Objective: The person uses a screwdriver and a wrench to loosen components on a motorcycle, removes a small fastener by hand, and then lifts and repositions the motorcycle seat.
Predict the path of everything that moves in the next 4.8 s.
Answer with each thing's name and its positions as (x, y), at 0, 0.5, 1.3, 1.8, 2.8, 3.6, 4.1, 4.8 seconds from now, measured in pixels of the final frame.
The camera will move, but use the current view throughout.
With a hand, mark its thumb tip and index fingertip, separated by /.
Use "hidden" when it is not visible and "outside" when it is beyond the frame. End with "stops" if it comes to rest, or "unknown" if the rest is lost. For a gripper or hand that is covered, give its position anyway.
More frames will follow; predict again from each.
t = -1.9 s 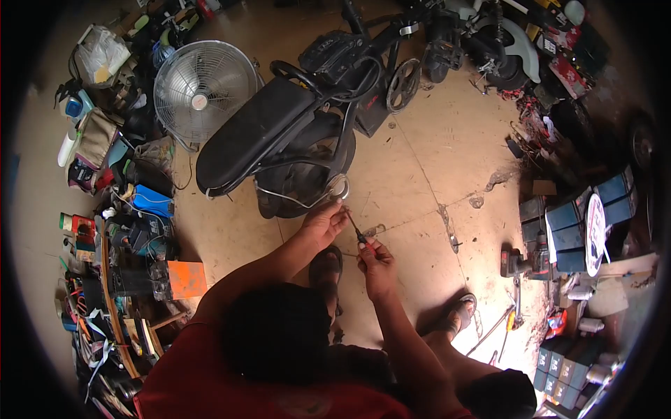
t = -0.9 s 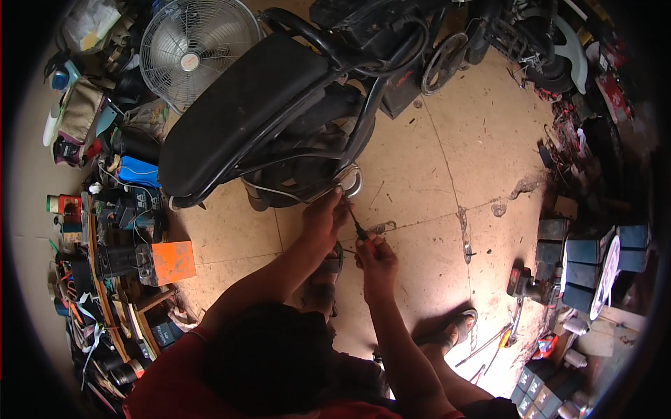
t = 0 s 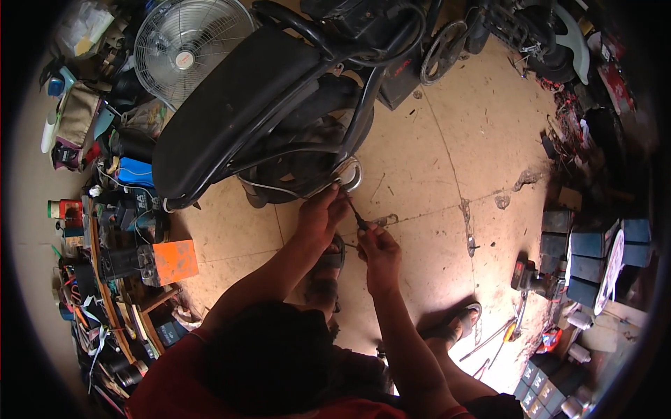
red and black handled screwdriver: (361, 222) (360, 217) (365, 209) (372, 202) (367, 207) (369, 208) (371, 203) (367, 211)
left hand: (334, 186)/(337, 186) (331, 191)/(329, 186) (326, 183)/(323, 184) (324, 189)/(324, 192) (358, 186)/(365, 194) (348, 192)/(355, 201) (350, 193)/(358, 196) (356, 187)/(362, 191)
right hand: (363, 232)/(362, 226) (363, 226)/(363, 224) (369, 221)/(370, 215) (380, 212)/(381, 203) (391, 220)/(384, 219) (393, 211)/(375, 221) (380, 214)/(378, 215) (388, 215)/(373, 221)

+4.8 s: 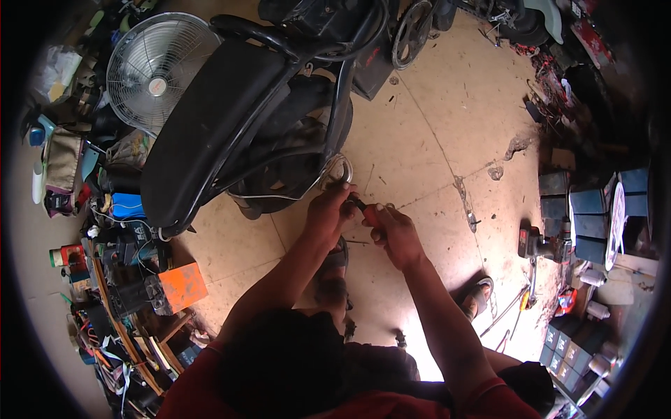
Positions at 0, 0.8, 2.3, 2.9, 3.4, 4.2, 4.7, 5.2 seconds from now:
red and black handled screwdriver: (361, 205) (359, 196) (366, 191) stops
left hand: (346, 184)/(352, 187) (347, 176)/(357, 180) (329, 187)/(336, 186) (330, 184)/(336, 184) (329, 185)/(335, 184) (329, 185)/(334, 186) (327, 185)/(335, 183) (323, 197)/(324, 192)
right hand: (381, 206)/(368, 215) (374, 203)/(368, 200) (384, 193)/(375, 198) (383, 194)/(372, 199) (389, 190)/(374, 193) (383, 193)/(373, 200) (389, 190)/(374, 194) (385, 195)/(374, 200)

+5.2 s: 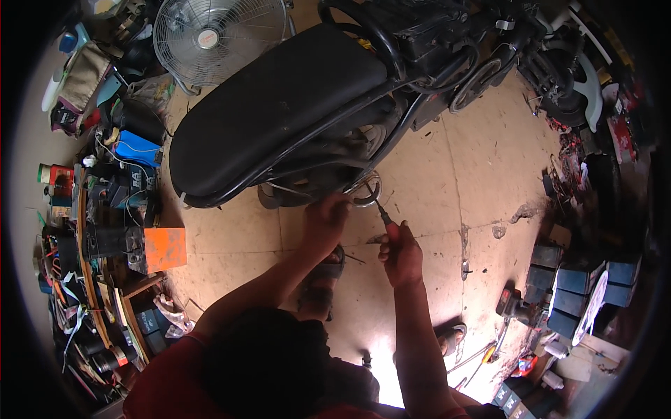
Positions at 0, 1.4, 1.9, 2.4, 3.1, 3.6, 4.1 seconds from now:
left hand: (346, 208)/(348, 204) (356, 188)/(361, 164) (368, 216)/(371, 216) (358, 187)/(351, 173) (361, 183)/(359, 167) stops
right hand: (403, 225)/(390, 226) (406, 223)/(390, 228) (397, 227)/(397, 222) (403, 222)/(390, 227) (404, 222)/(387, 229) (389, 228)/(391, 221) (399, 221)/(392, 216)

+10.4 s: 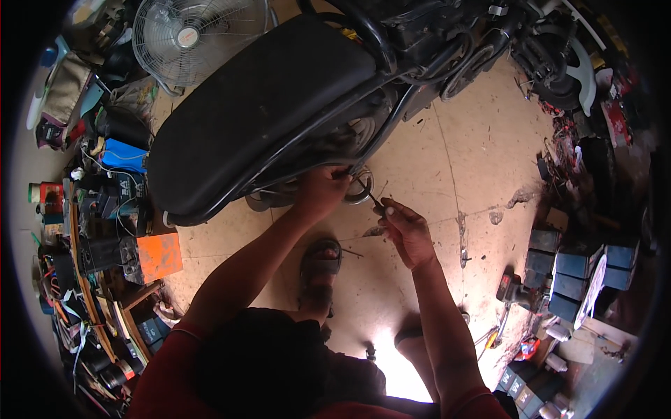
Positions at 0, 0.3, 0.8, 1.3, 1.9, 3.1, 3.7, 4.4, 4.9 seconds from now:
left hand: (352, 176)/(349, 167) (351, 177)/(350, 166) (350, 178)/(344, 173) (346, 178)/(338, 178) stops
right hand: (387, 213)/(384, 201) (391, 212)/(384, 202) (398, 212)/(384, 202) (395, 214)/(380, 204) (395, 212)/(378, 208) (380, 210)/(373, 212) (379, 209)/(375, 221) (379, 206)/(369, 201) (378, 209)/(375, 196)

